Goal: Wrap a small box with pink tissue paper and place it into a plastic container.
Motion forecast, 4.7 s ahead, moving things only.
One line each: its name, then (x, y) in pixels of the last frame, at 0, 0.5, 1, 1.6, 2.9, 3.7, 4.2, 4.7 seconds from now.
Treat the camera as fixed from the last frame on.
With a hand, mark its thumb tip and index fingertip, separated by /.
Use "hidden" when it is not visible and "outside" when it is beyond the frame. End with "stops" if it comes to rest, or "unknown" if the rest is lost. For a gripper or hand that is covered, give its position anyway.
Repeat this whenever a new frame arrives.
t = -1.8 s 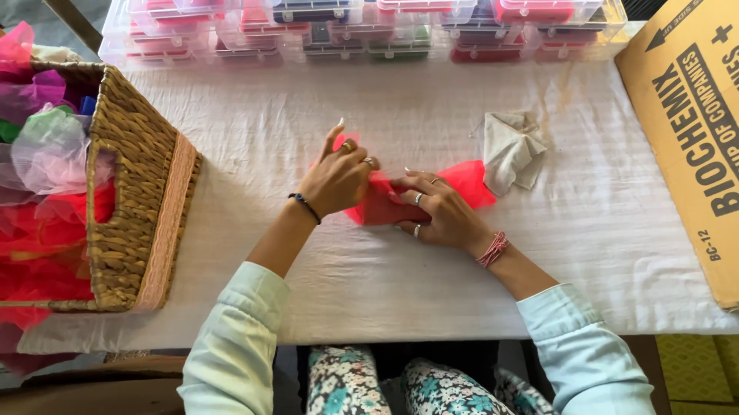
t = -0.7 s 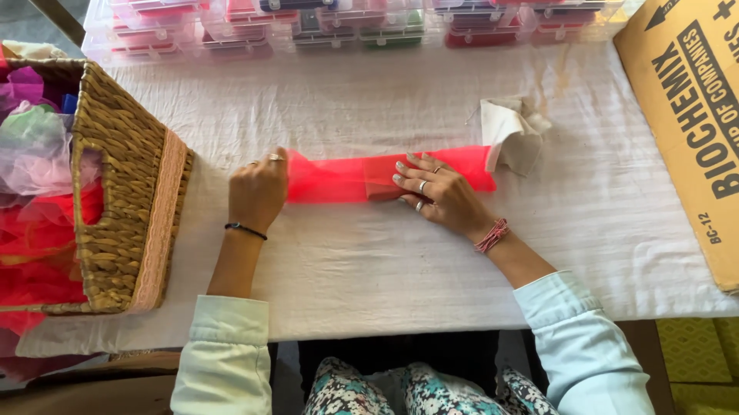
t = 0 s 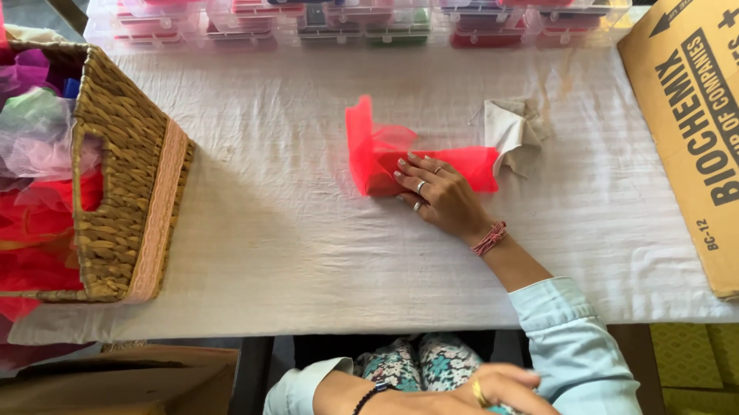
small rectangular box: (396, 174) (397, 179) (395, 173) (398, 172) (398, 169) (404, 160) (413, 158) (420, 177)
pink-red tissue wrap: (398, 165) (403, 166) (399, 163) (404, 162) (392, 166) (404, 157) (413, 155) (423, 171)
left hand: outside (487, 411)/(517, 414) unknown
right hand: (401, 197)/(397, 177) (402, 198)/(397, 176) (401, 196)/(396, 176) (402, 195)/(399, 174) (402, 194)/(398, 173) (407, 184)/(409, 162) (406, 195)/(403, 178) (451, 156)/(440, 150)

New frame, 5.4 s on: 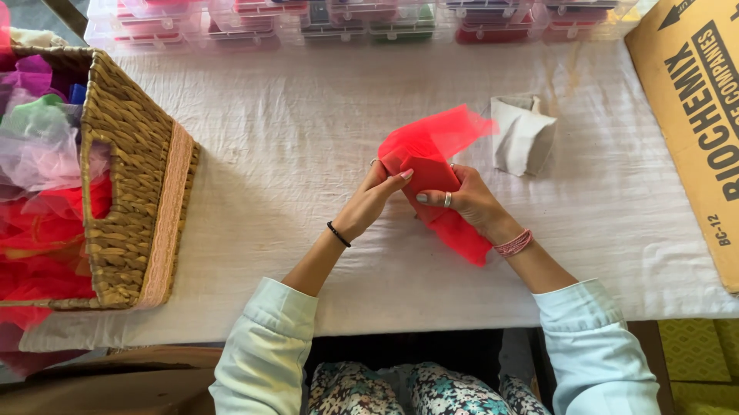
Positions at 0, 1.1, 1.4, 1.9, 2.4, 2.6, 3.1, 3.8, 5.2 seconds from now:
small rectangular box: (424, 180) (404, 191) (406, 192) (415, 195) (417, 173) (419, 171) (419, 169) (422, 164) (407, 176)
pink-red tissue wrap: (430, 173) (396, 180) (399, 185) (424, 206) (430, 203) (431, 202) (427, 193) (429, 178) (410, 173)
left hand: (406, 172)/(407, 159) (348, 132)/(378, 127) (356, 141)/(374, 146) (404, 185)/(413, 147) (422, 200)/(431, 189) (423, 205)/(437, 193) (419, 212)/(437, 198) (426, 206)/(440, 199) (385, 160)/(402, 166)
right hand: (421, 196)/(421, 182) (407, 216)/(417, 201) (405, 215)/(416, 199) (415, 206)/(414, 197) (422, 195)/(421, 182) (425, 193)/(424, 179) (424, 192)/(424, 176) (465, 166)/(431, 170) (427, 159)/(422, 139)

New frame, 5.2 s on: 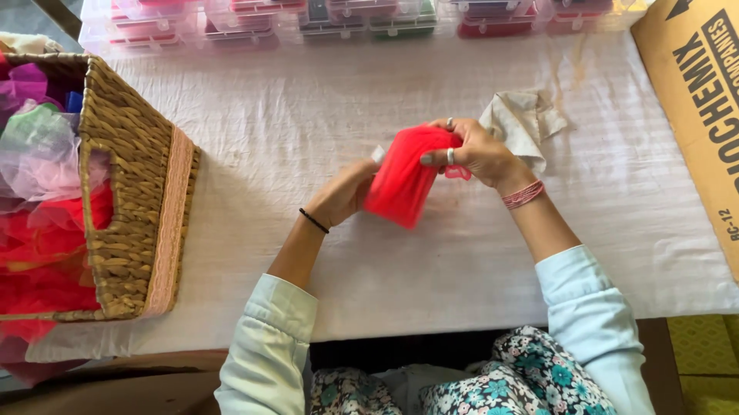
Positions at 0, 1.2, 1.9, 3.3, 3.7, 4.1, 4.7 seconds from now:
pink-red tissue wrap: (406, 173) (398, 138) (407, 156) (409, 160) (412, 159) (414, 163) (415, 152)
left hand: (382, 161)/(398, 166) (388, 152)/(387, 133) (401, 145)/(404, 135) (404, 155)/(397, 134) (401, 164)/(389, 140) (397, 165)/(396, 135) (427, 211)/(425, 181)
right hand: (424, 159)/(419, 138) (403, 153)/(400, 139) (412, 138)/(416, 139) (415, 147)/(422, 138) (406, 160)/(419, 113) (417, 144)/(414, 143) (423, 134)/(421, 141)

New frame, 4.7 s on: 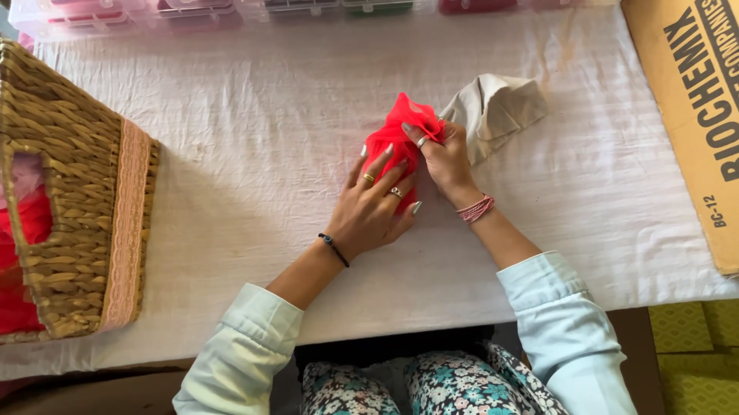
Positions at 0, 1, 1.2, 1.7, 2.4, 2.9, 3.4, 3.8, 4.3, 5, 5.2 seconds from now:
small rectangular box: (395, 167) (391, 175) (393, 175) (393, 174) (391, 173) (391, 171) (389, 170) (408, 151) (406, 161) (404, 87) (397, 89)
pink-red tissue wrap: (400, 144) (392, 170) (393, 169) (394, 167) (391, 167) (391, 168) (389, 170) (408, 151) (406, 161) (404, 87) (397, 89)
left hand: (414, 206)/(411, 174) (365, 157)/(365, 147) (382, 173)/(377, 159) (394, 187)/(390, 168) (389, 185)/(385, 173) (383, 174)/(380, 158) (366, 152)/(353, 125) (373, 166)/(367, 125) (394, 196)/(384, 131) (386, 159)/(335, 105) (383, 166)/(345, 114)
right hand: (408, 125)/(406, 133) (406, 162)/(403, 153) (407, 163)/(403, 155) (409, 161)/(406, 150) (396, 173)/(400, 164) (403, 182)/(391, 170) (384, 209)/(377, 182) (429, 160)/(429, 136) (444, 149)/(435, 132) (430, 85)/(432, 69) (420, 81)/(421, 74)

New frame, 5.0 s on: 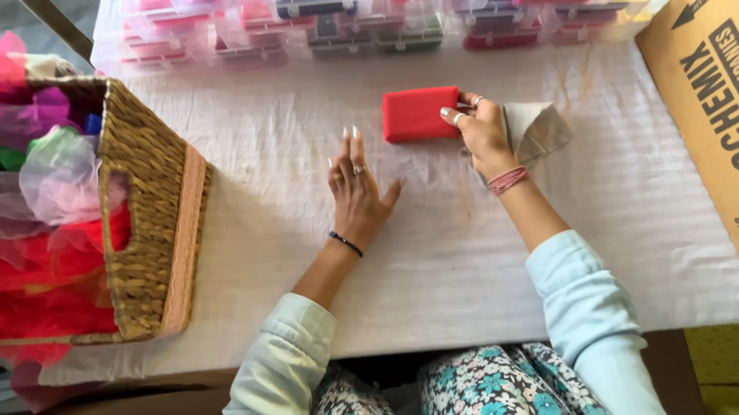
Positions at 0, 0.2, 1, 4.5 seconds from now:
small rectangular box: (420, 114) (411, 113) (409, 114) (364, 64)
pink-red tissue wrap: (420, 114) (411, 113) (409, 114) (364, 64)
left hand: (402, 182)/(355, 134) (399, 188)/(364, 141) (392, 186)/(358, 145) outside
right hand: (445, 112)/(447, 98) (435, 108)/(437, 101) (398, 140)/(398, 108) (422, 98)/(418, 96)

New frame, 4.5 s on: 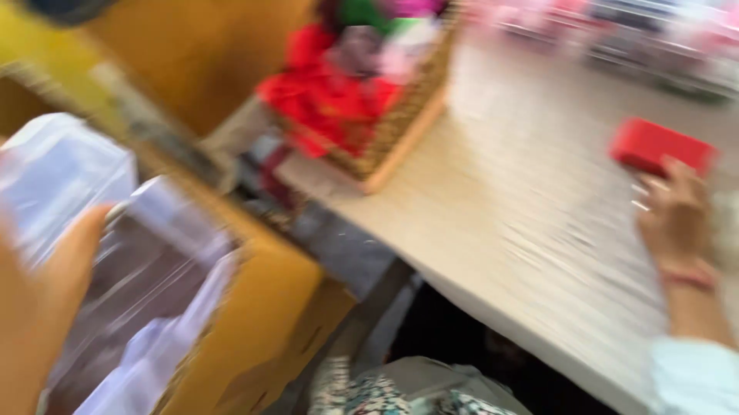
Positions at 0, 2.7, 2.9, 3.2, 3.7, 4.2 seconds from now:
clear plastic container: (63, 184) (657, 182) (654, 187) (657, 190) (648, 191) (632, 188)
right hand: (649, 190)/(646, 186) (724, 194)/(714, 179) (719, 197)/(709, 183) (723, 202)/(712, 186) (720, 198)/(709, 184) (705, 192)/(700, 180)

